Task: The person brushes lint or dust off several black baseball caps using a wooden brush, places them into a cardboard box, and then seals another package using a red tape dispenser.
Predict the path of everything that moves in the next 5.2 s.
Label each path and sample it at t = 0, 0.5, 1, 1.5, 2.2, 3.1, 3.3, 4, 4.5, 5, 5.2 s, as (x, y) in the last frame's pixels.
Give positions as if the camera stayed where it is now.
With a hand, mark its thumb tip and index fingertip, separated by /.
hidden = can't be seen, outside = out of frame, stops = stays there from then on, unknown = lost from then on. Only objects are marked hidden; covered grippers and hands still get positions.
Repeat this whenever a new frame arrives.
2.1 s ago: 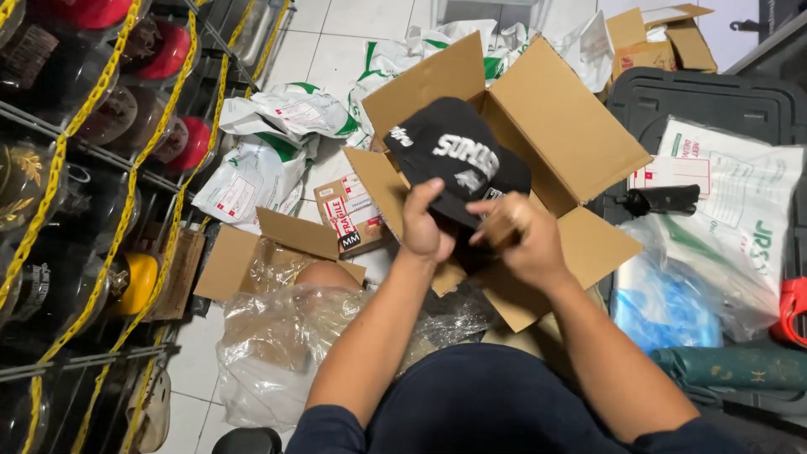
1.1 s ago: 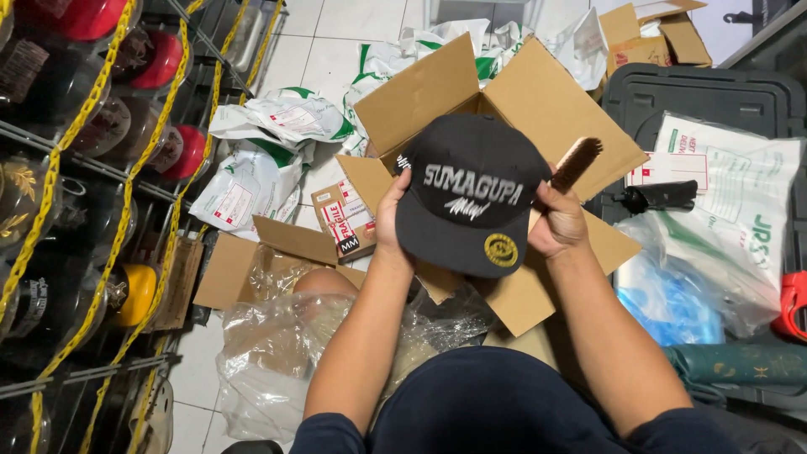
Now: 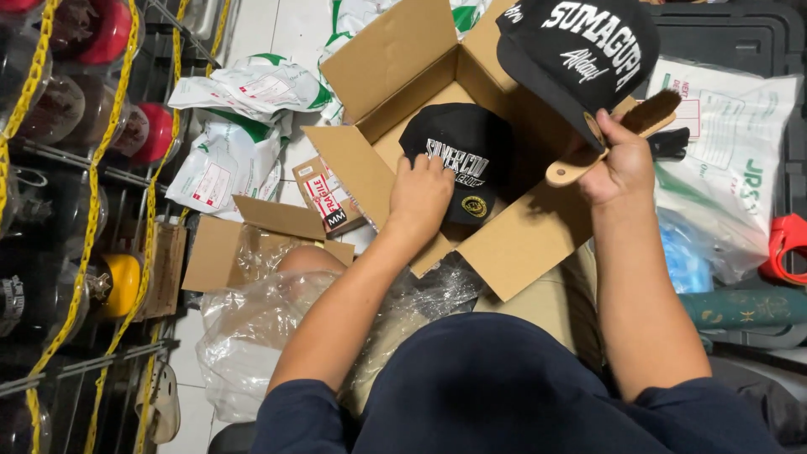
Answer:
black SUMAGUPA cap: (580, 57) (594, 66) (591, 64) (586, 61) (597, 64) (615, 47) (590, 59) (491, 125) hidden hidden hidden
wooden brush: (618, 136) (626, 148) (622, 146) (614, 148) (620, 151) (632, 145) (617, 153) (549, 183) (568, 165) (543, 156) (537, 156)
black Silver Eagles Club cap: (456, 158) (470, 130) (396, 77) (454, 149) (417, 72) (447, 130) (451, 129) (349, 56) (454, 92) (470, 131) (479, 108)
black Silver Eagles Club cap: hidden (454, 191) (454, 191) (443, 148) (426, 82) hidden hidden (364, 67) hidden hidden hidden
black cap with black Eagles lettering: hidden hidden hidden hidden (463, 140) hidden hidden (385, 64) (516, 111) hidden hidden
left hand: (445, 187)/(444, 180) (416, 136)/(423, 130) (320, 115)/(323, 109) (428, 203)/(438, 179) (396, 139)/(389, 138) (471, 170)/(456, 172) (464, 178)/(460, 174) (367, 125)/(361, 126) (441, 166)/(430, 180) (439, 170)/(441, 173) (469, 183)/(458, 191)
right hand: (596, 109)/(609, 116) (607, 121)/(616, 127) (606, 123)/(615, 130) (598, 116)/(607, 126) (608, 119)/(613, 128) (620, 119)/(620, 119) (609, 126)/(602, 126) (531, 152)/(525, 150) (553, 141)/(546, 150) (517, 156)/(532, 151) (507, 155)/(517, 150)

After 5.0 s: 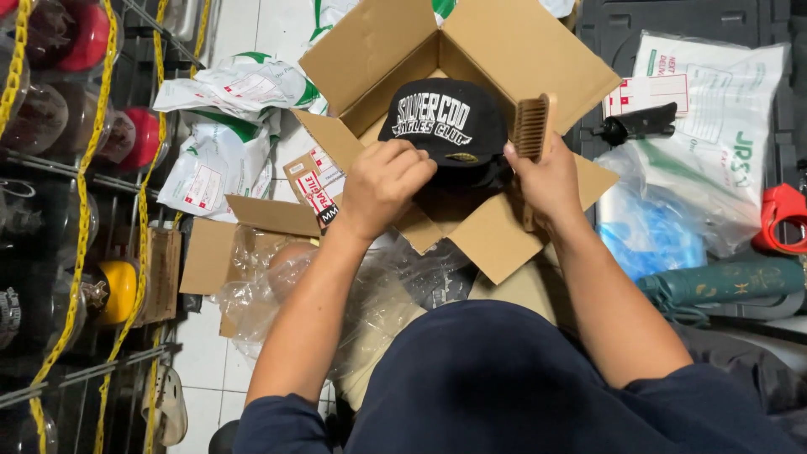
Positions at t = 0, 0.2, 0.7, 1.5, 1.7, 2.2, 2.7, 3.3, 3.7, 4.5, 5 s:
wooden brush: (533, 145) (527, 145) (496, 121) (491, 129) (501, 122) (448, 57) (349, 152) (370, 120) (475, 80) (461, 73) (427, 41)
black Silver Eagles Club cap: (444, 126) (455, 99) (416, 77) (393, 85) (388, 90) (389, 108) (387, 86) (368, 104) (373, 120) (374, 113) (397, 119)
left hand: (427, 165)/(430, 168) (458, 177)/(447, 185) (391, 140)/(395, 123) (324, 136)/(375, 96) (326, 142)/(378, 97) (349, 176)/(405, 131) (365, 189)/(396, 190) (319, 185)/(380, 125) (291, 183)/(342, 116) (314, 180)/(362, 128) (393, 188)/(361, 147)
right hand: (507, 147)/(522, 141) (496, 146)/(507, 140) (431, 144)/(491, 74) (485, 145)/(483, 105) (503, 143)/(510, 115) (482, 25)/(483, 9) (367, 142)/(358, 142) (385, 139)/(384, 123) (479, 97)/(484, 88) (484, 99)/(492, 84) (436, 71)/(440, 55)

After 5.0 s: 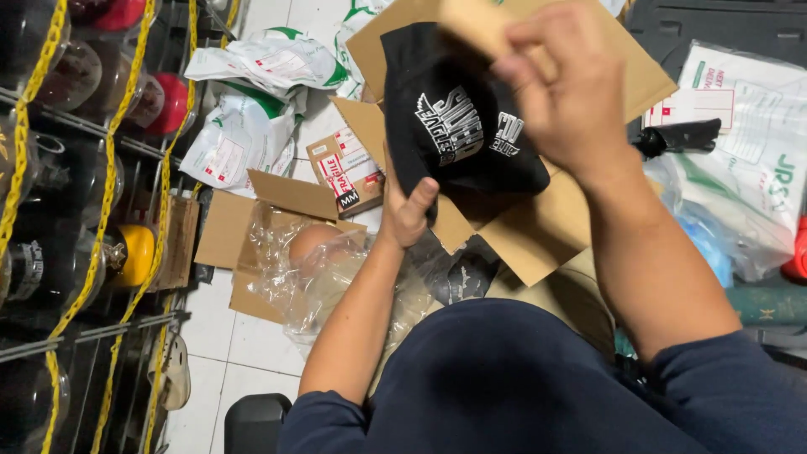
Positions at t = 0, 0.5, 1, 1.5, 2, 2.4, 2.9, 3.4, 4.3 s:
wooden brush: (494, 32) (543, 53) (492, 92) (424, 195) (451, 153) (552, 127) (580, 128) (594, 141) (573, 142)
black Silver Eagles Club cap: (441, 111) (450, 108) (332, 110) (357, 114) (358, 114) (420, 117) (468, 133) (470, 137) (451, 82)
left hand: (431, 181)/(400, 136) (380, 159)/(404, 131) (379, 142)/(406, 133) (405, 140)/(432, 136) (404, 147)/(435, 157) (407, 143)/(413, 146) (460, 158)/(441, 111) (384, 102)/(380, 111) (350, 118)/(416, 90)
right hand: (499, 65)/(506, 48) (556, 55)/(557, 55) (502, 122)/(508, 95) (443, 196)/(437, 180) (467, 176)/(474, 131) (511, 131)/(529, 119) (536, 126)/(547, 125) (554, 140)/(565, 135) (533, 132)/(548, 135)

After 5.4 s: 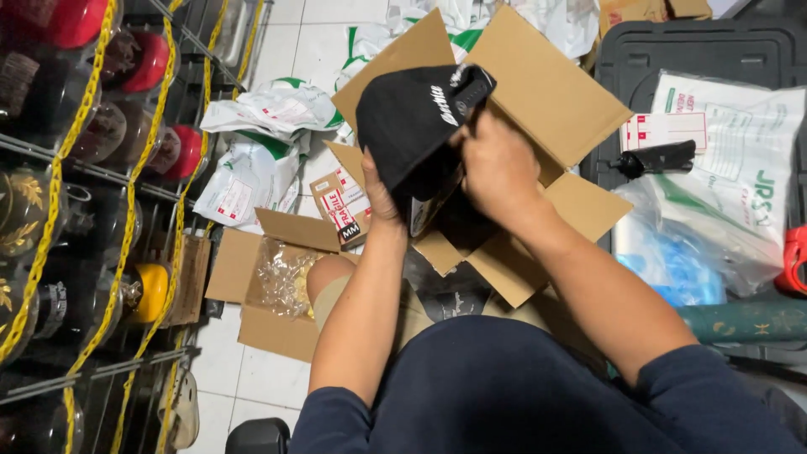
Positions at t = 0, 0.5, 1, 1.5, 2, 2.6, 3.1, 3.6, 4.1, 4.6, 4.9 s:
wooden brush: hidden hidden hidden hidden hidden (438, 195) (442, 159) (542, 109) (516, 133) (564, 183) (470, 160)
black Silver Eagles Club cap: (416, 132) (441, 129) (447, 133) (457, 135) (451, 138) (421, 121) (402, 120) (442, 130) (440, 121) (431, 155) (409, 157)
left hand: (370, 142)/(388, 118) (386, 134)/(405, 116) (391, 137)/(419, 120) (398, 140)/(427, 122) (394, 144)/(423, 129) (360, 143)/(396, 121) (362, 141)/(400, 115) (365, 131)/(406, 106) (417, 218)/(460, 172) (324, 168)/(381, 130) (350, 187)/(393, 134)
right hand: (459, 139)/(467, 150) (483, 176)/(482, 151) (474, 192)/(477, 170) (466, 202)/(471, 197) (458, 205)/(458, 203) (435, 206)/(429, 190) (455, 189)/(450, 166) (537, 77)/(542, 120) (462, 133)/(483, 85) (543, 223)/(535, 147) (480, 179)/(480, 140)

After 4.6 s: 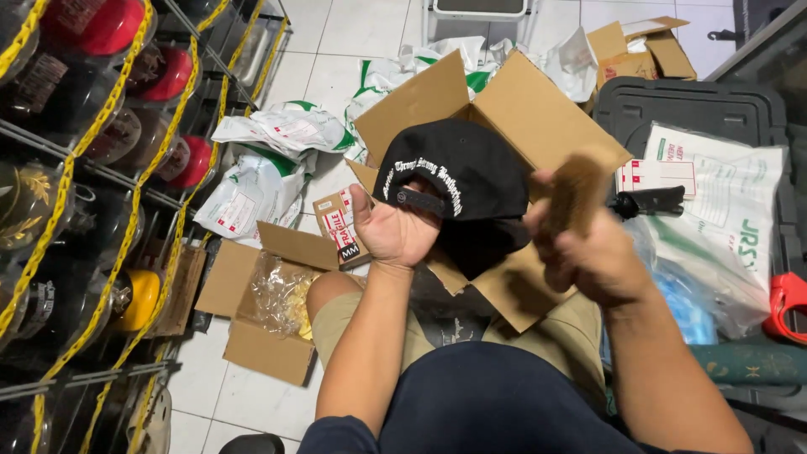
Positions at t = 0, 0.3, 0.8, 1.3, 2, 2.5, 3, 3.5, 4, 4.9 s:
wooden brush: (574, 208) (487, 183) (480, 79) (474, 62) (429, 148) (438, 135) (407, 192) (418, 178) (498, 175) (422, 90)
black Silver Eagles Club cap: (451, 177) (430, 177) (430, 143) (425, 107) (414, 121) (406, 125) (416, 114) (413, 117) (426, 129) (435, 126)
left hand: (350, 181)/(408, 151) (374, 200)/(416, 156) (362, 130)/(420, 99) (374, 88)/(429, 73) (362, 101)/(399, 82) (353, 106)/(396, 84) (359, 98)/(403, 76) (334, 109)/(396, 74) (328, 115)/(401, 76) (394, 137)/(402, 101)
right hand: (556, 243)/(547, 175) (496, 201)/(497, 167) (494, 98)/(496, 63) (484, 79)/(493, 46) (467, 146)/(441, 132) (469, 142)/(447, 139) (432, 201)/(408, 172) (441, 183)/(420, 161) (487, 137)/(495, 142) (457, 124)/(432, 88)

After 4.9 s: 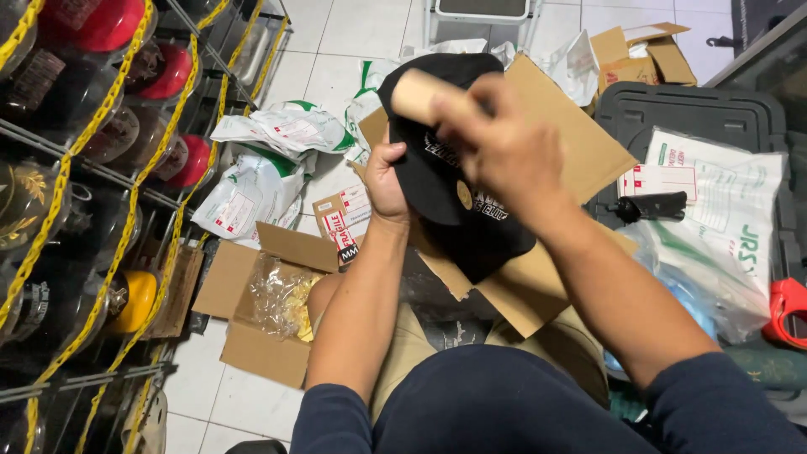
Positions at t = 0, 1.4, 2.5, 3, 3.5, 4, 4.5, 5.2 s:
wooden brush: (431, 101) (462, 185) (480, 132) (456, 133) (446, 168) (449, 196) (519, 123) (541, 156)
black Silver Eagles Club cap: (441, 136) (422, 133) (396, 137) (402, 134) (422, 142) (426, 143) (477, 210) (468, 147)
left hand: (400, 147)/(408, 110) (366, 147)/(377, 112) (436, 168)/(454, 148) (407, 147)/(427, 123) (386, 152)/(424, 120) (363, 141)/(400, 109) (438, 217)/(459, 165) (438, 157)/(439, 131)
right hand: (466, 135)/(442, 100) (477, 196)/(464, 178) (490, 142)/(495, 137) (463, 153)/(483, 127) (453, 182)/(466, 162) (450, 212)/(458, 183) (538, 128)/(534, 131) (506, 166)/(537, 156)

